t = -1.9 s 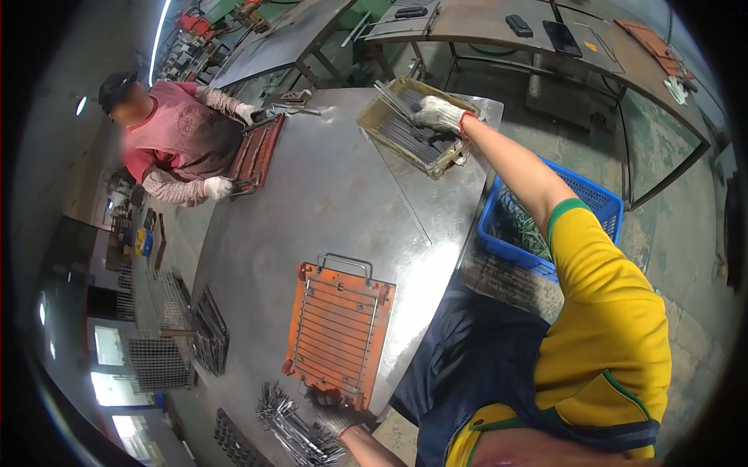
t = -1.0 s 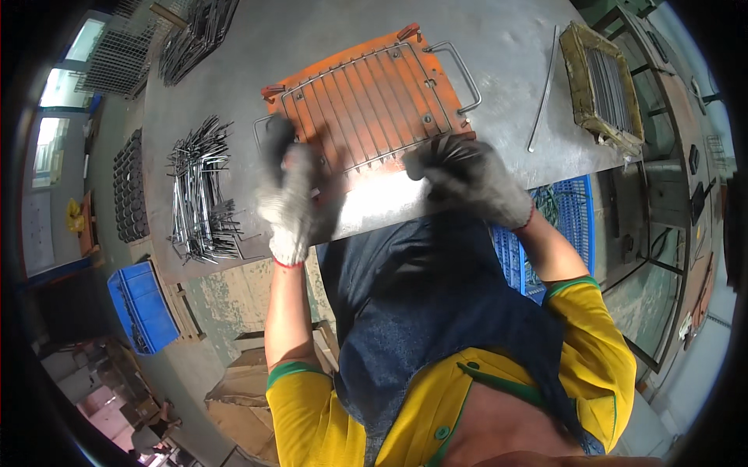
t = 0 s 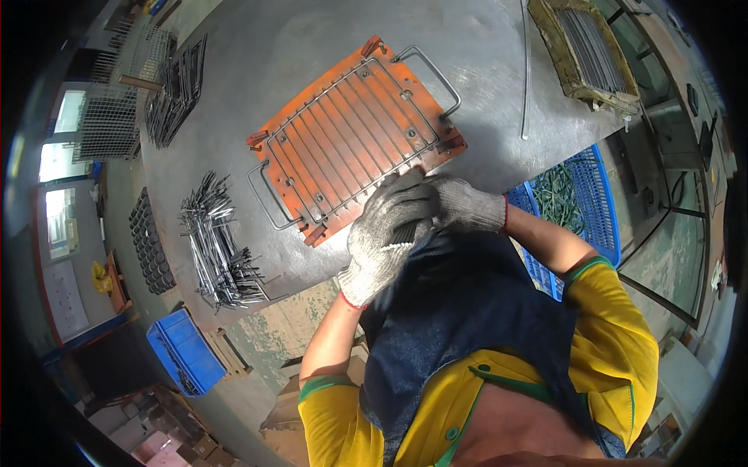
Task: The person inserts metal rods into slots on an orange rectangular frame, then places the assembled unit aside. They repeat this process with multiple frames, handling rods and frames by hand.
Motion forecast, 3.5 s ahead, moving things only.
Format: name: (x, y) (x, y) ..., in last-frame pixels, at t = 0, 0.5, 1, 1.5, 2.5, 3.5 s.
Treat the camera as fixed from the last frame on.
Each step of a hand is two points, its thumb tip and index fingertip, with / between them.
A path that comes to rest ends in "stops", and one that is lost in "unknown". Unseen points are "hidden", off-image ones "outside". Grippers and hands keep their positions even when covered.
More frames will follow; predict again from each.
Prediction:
bundle of straight metal rods: (406, 228) (374, 127) (373, 111) (384, 129) (354, 155) (337, 155)
left hand: (430, 222)/(431, 198) (371, 105)/(390, 109) (378, 105)/(370, 128) (394, 109)/(375, 86) (370, 156)/(357, 122) (323, 188)/(312, 170)
right hand: (415, 216)/(411, 205) (386, 168)/(374, 173) (381, 159)/(370, 164) (418, 220)/(402, 206) (449, 88)/(443, 70) (440, 61)/(438, 57)

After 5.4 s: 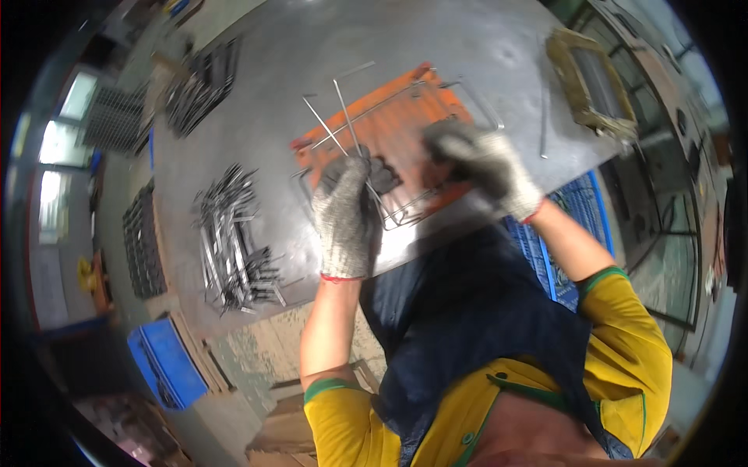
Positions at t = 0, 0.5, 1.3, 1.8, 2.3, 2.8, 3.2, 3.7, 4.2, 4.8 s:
metal rod with bent ends: (354, 140) (425, 151) (443, 114) (438, 117) (450, 119) stops
metal rod with bent ends: (347, 155) (411, 161) (411, 123) (410, 125) (368, 159) (344, 180) (341, 186) (337, 196) (339, 195) (334, 190)
left hand: (354, 163)/(358, 154) (427, 169)/(428, 173) (417, 125)/(417, 98) (422, 121)/(418, 108) (363, 134)/(337, 119) (366, 183)/(359, 171) (363, 188)/(350, 176) (364, 200)/(349, 183) (365, 196)/(349, 183) (362, 192)/(346, 181)
right hand: (448, 148)/(439, 134) (428, 165)/(426, 165) (444, 129)/(441, 122) (453, 136)/(455, 129) (425, 211)/(422, 210) (391, 228)/(379, 208) (379, 243)/(376, 230) (375, 243)/(373, 215) (345, 168)/(328, 149) (336, 163)/(328, 147)

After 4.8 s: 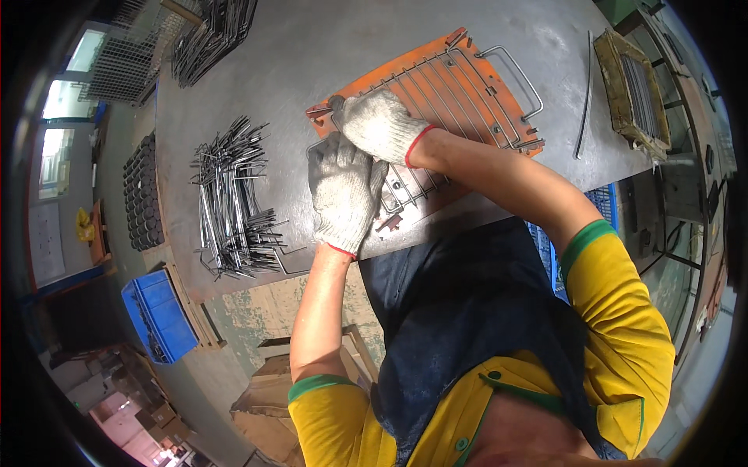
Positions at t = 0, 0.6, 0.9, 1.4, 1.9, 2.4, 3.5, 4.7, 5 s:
orange rectangular frame with wire rack: (423, 114) (423, 114) (423, 114) (423, 114) (423, 114) (431, 119) (532, 24) hidden hidden
orange rectangular frame with wire rack: hidden outside outside outside outside outside outside (410, 100) (415, 136)
left hand: (382, 160)/(366, 145) (478, 116)/(478, 90) (477, 117)/(485, 92) (476, 112)/(478, 95) (481, 112)/(481, 94) (475, 109)/(480, 91) (463, 83)/(478, 93) (343, 190)/(361, 181) (327, 223)/(342, 224)
right hand: (356, 125)/(348, 106) (459, 27)/(455, 5) (452, 44)/(448, 35) (441, 43)/(448, 35) (449, 32)/(452, 38) (443, 35)/(443, 37) (537, 173)/(538, 153) (623, 82)/(625, 86) (601, 79)/(599, 76)

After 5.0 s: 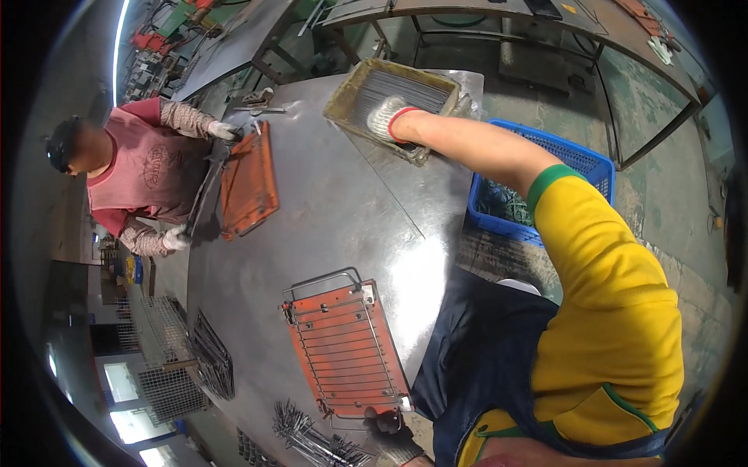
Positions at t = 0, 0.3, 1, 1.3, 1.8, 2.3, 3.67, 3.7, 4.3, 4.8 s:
orange rectangular frame with wire rack: (345, 348) (342, 351) (344, 335) (339, 311) (332, 321) stops
bundle of straight metal rods: hidden (386, 106) (375, 85) (345, 237) (358, 352) (347, 357) (323, 309) (323, 308) (323, 304) (332, 307)
left hand: (363, 419)/(370, 414) (349, 417)/(354, 412) (326, 406)/(330, 399) (311, 393)/(311, 390) (363, 358)/(357, 343) (360, 363)/(342, 344) (311, 305)/(322, 296) (312, 304)/(322, 295) (317, 303)/(316, 311) (324, 290)/(306, 283)
right hand: (381, 129)/(380, 125) (380, 117)/(379, 114) (359, 82)/(365, 89) (345, 252)/(340, 244) (376, 350)/(369, 339) (371, 362)/(382, 352) (363, 333)/(351, 334) (364, 332)/(352, 332) (361, 330)/(348, 329) (320, 265)/(305, 246)

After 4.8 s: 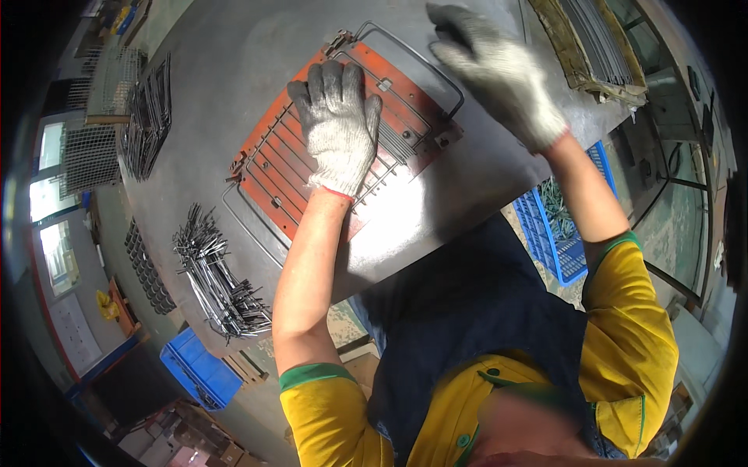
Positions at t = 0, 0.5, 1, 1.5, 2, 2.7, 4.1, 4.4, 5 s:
bundle of straight metal rods: (368, 123) (335, 141) (302, 178) (338, 145) (327, 154) (318, 160) (333, 164) stops
left hand: (376, 96)/(361, 72) (350, 141)/(334, 113) (322, 189)/(306, 155) (387, 127)/(366, 87) (353, 154)/(329, 116) (323, 178)/(303, 143) (326, 197)/(303, 174) (316, 208)/(306, 191) (197, 283)/(197, 286)
right hand: (426, 64)/(420, 31) (421, 80)/(416, 67) (427, 73)/(419, 57) (425, 67)/(420, 53) (424, 69)/(419, 55) (430, 69)/(424, 54) (432, 70)/(427, 51) (454, 88)/(445, 66) (463, 83)/(456, 62)

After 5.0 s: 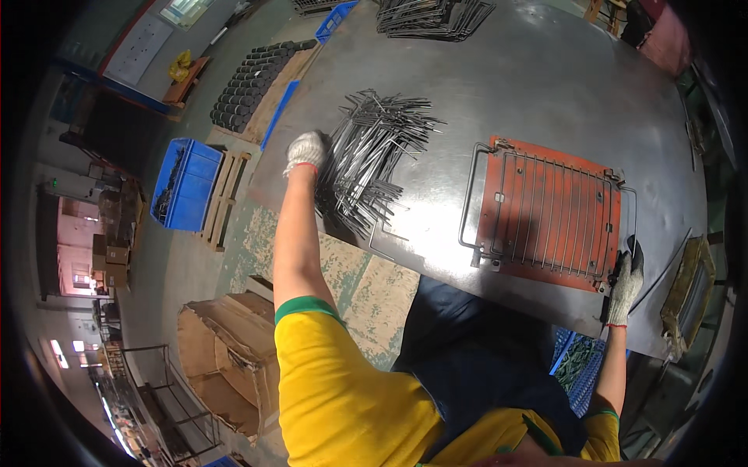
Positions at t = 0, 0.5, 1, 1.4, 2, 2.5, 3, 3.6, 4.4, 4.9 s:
metal rod with bent ends: (325, 152) (318, 130) (290, 132) (535, 208) (632, 227) (605, 221) (609, 223) (611, 229) stops
metal rod with bent ends: (323, 154) (317, 132) (288, 133) (522, 202) (560, 227) (580, 210) (584, 206) (530, 200) (504, 202) (499, 206)
left hand: (330, 134)/(322, 135) (315, 129)/(315, 131) (294, 123)/(292, 128) (539, 219)/(535, 220) (577, 214)/(578, 217) (595, 215)/(599, 202) (601, 211)/(599, 200) (539, 218)/(541, 202) (514, 219)/(519, 197) (494, 194)/(489, 165)
right hand: (629, 256)/(634, 242) (630, 256)/(636, 241) (633, 255)/(640, 240) (563, 268)/(559, 259) (608, 255)/(601, 252) (593, 257)/(598, 245) (594, 252)/(597, 249) (528, 269)/(533, 253) (496, 260)/(506, 250) (522, 269)/(523, 249)

